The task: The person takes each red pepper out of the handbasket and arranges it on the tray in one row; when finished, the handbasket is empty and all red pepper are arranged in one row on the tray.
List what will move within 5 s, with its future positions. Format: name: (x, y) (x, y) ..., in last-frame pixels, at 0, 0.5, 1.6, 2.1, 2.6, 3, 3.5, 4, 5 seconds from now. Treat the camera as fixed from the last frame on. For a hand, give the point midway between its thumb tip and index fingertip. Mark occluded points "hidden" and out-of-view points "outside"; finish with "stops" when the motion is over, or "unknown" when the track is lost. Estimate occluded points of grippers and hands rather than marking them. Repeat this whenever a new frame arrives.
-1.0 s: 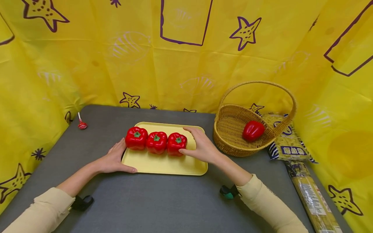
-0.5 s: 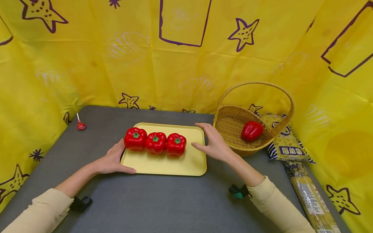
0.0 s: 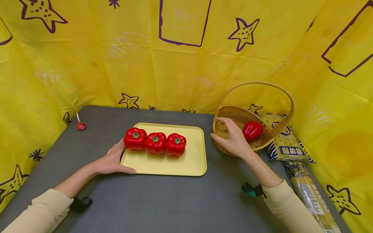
red bell pepper: (252, 131) (252, 131) (250, 131) (249, 132) (244, 132) (244, 132) (242, 132) (242, 133) (235, 129)
right hand: (212, 127) (233, 126) (253, 125) (252, 126) (247, 128) (246, 130) (244, 129) (243, 130) (235, 126)

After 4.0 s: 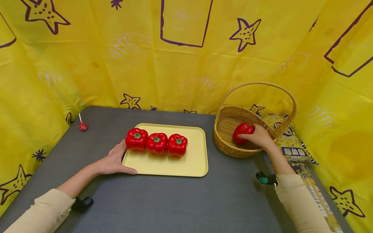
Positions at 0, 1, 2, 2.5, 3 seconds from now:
red bell pepper: (244, 133) (237, 129) (223, 131) (213, 137) hidden
right hand: (245, 130) (237, 127) (221, 129) (211, 135) unknown

